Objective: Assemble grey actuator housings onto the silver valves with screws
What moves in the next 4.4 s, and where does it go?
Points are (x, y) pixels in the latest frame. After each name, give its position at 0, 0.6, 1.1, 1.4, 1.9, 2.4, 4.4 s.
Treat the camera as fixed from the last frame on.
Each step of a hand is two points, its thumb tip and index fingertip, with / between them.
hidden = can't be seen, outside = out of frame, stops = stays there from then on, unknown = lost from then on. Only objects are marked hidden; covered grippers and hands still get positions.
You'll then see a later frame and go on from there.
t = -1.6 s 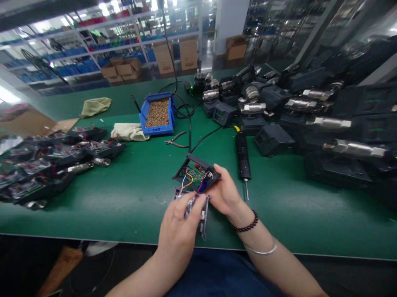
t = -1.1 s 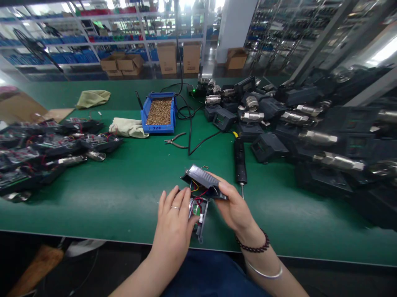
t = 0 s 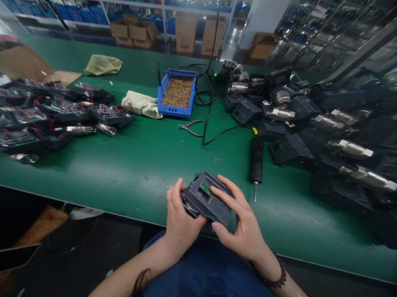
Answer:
grey actuator housing with silver valve: (206, 200) (200, 203) (199, 223) (197, 225) (197, 227) (198, 230) hidden
grey actuator housing with silver valve: (112, 118) (112, 118) (112, 118) (112, 118) (112, 118) (112, 118) (146, 161)
left hand: (202, 204)/(181, 180) (193, 225)/(177, 185) (188, 225)/(179, 187) (194, 244)/(184, 201) (198, 252)/(189, 211) (202, 258)/(189, 215) (140, 173)/(140, 168)
right hand: (214, 219)/(210, 190) (207, 224)/(200, 196) (204, 237)/(209, 190) (199, 249)/(199, 200) (199, 255)/(197, 214) (202, 255)/(196, 216) unknown

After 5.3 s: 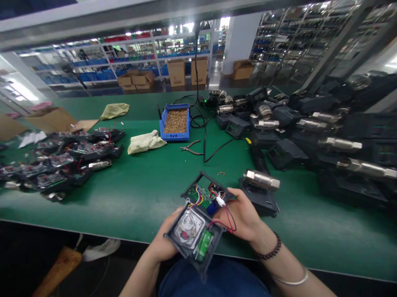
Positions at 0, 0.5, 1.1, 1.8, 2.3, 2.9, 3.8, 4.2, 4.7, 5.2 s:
grey actuator housing with silver valve: (200, 221) (197, 204) (214, 198) (218, 194) (215, 196) (216, 199) (203, 211) (202, 221) (205, 218) (204, 209)
left hand: (198, 229)/(198, 216) (171, 219)/(172, 193) (197, 185)/(197, 181) (213, 210)/(216, 212) (214, 218)/(216, 227) (208, 210)/(200, 202) (201, 223)/(186, 195) (198, 240)/(188, 205) (193, 209)/(199, 205) (196, 207)/(192, 189)
right hand: (224, 187)/(211, 194) (205, 171)/(196, 178) (209, 174)/(199, 180) (212, 175)/(203, 182) (212, 174)/(206, 180) (224, 198)/(212, 176) (220, 234)/(211, 203) (222, 242)/(205, 211) (224, 241)/(211, 210) (218, 234)/(206, 201)

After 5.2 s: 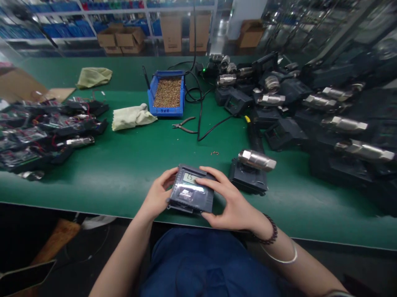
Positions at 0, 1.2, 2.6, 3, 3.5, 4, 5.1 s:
grey actuator housing with silver valve: (192, 191) (207, 189) (188, 202) (185, 201) (190, 211) (192, 190) (211, 171)
left hand: (185, 187)/(182, 169) (217, 208)/(193, 171) (193, 224)/(178, 174) (187, 217)/(177, 173) (185, 208)/(187, 193) (183, 204)/(189, 189) (111, 152)/(103, 144)
right hand: (205, 212)/(194, 182) (226, 204)/(220, 167) (206, 219)/(191, 192) (208, 216)/(190, 191) (202, 217)/(198, 183) (211, 199)/(195, 190) unknown

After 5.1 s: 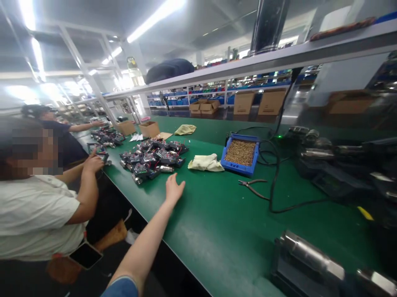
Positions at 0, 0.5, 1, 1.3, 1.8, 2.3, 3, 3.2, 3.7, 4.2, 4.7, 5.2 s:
grey actuator housing with silver valve: (170, 161) (178, 169) (203, 216) (212, 276) (219, 271) (220, 254) (224, 250) (228, 249) (231, 250) (232, 249) stops
left hand: (184, 182)/(182, 174) (178, 179)/(173, 175) (203, 236)/(202, 223) outside/(214, 256) (211, 280)/(213, 264) (214, 265)/(210, 243) (188, 262)/(203, 234) (213, 229)/(224, 212) (231, 226)/(234, 220) (235, 227)/(236, 226) (234, 231)/(244, 236) (241, 225)/(239, 219)

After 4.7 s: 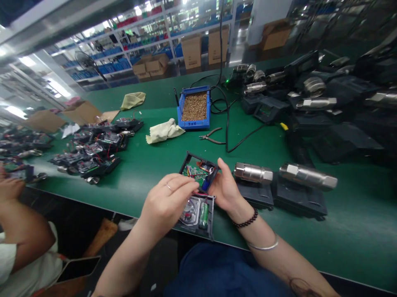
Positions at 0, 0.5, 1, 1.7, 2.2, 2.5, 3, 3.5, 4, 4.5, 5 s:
grey actuator housing with silver valve: (198, 200) (196, 201) (196, 200) (199, 195) (205, 203) (203, 205) (200, 215) (201, 214) (193, 222) (205, 236) (205, 216)
left hand: (192, 190)/(202, 189) (198, 181)/(198, 175) (201, 208)/(204, 208) (204, 210)/(202, 207) (202, 209)/(193, 192) (198, 215)/(197, 201) (208, 227)/(165, 210) (210, 226)/(172, 207) (179, 230)/(182, 204) (202, 259)/(192, 224) (193, 229)/(201, 208)
right hand: (214, 157)/(199, 163) (213, 159)/(199, 165) (212, 160)/(199, 166) (217, 170)/(205, 165) (213, 228)/(204, 193) (208, 226)/(200, 191) (208, 236)/(192, 205) (210, 231)/(191, 202) (209, 240)/(186, 213) (216, 256)/(206, 225) (220, 229)/(206, 213)

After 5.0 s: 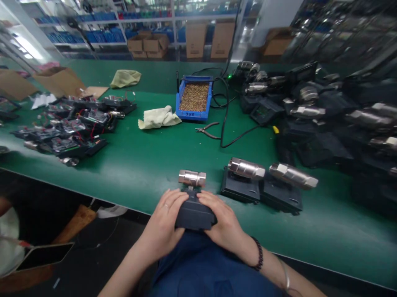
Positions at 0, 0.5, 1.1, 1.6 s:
grey actuator housing with silver valve: (286, 187) (286, 187) (263, 190) (210, 160)
grey actuator housing with silver valve: (243, 180) (243, 180) (226, 181) (183, 156)
grey actuator housing with silver valve: (195, 205) (194, 198) (194, 173) (158, 152)
left hand: (181, 218)/(191, 198) (187, 209)/(200, 204) (213, 190)/(217, 184) (175, 165)/(174, 160)
right hand: (206, 218)/(196, 203) (235, 220)/(227, 219) (266, 199)/(264, 185) (215, 176)/(216, 156)

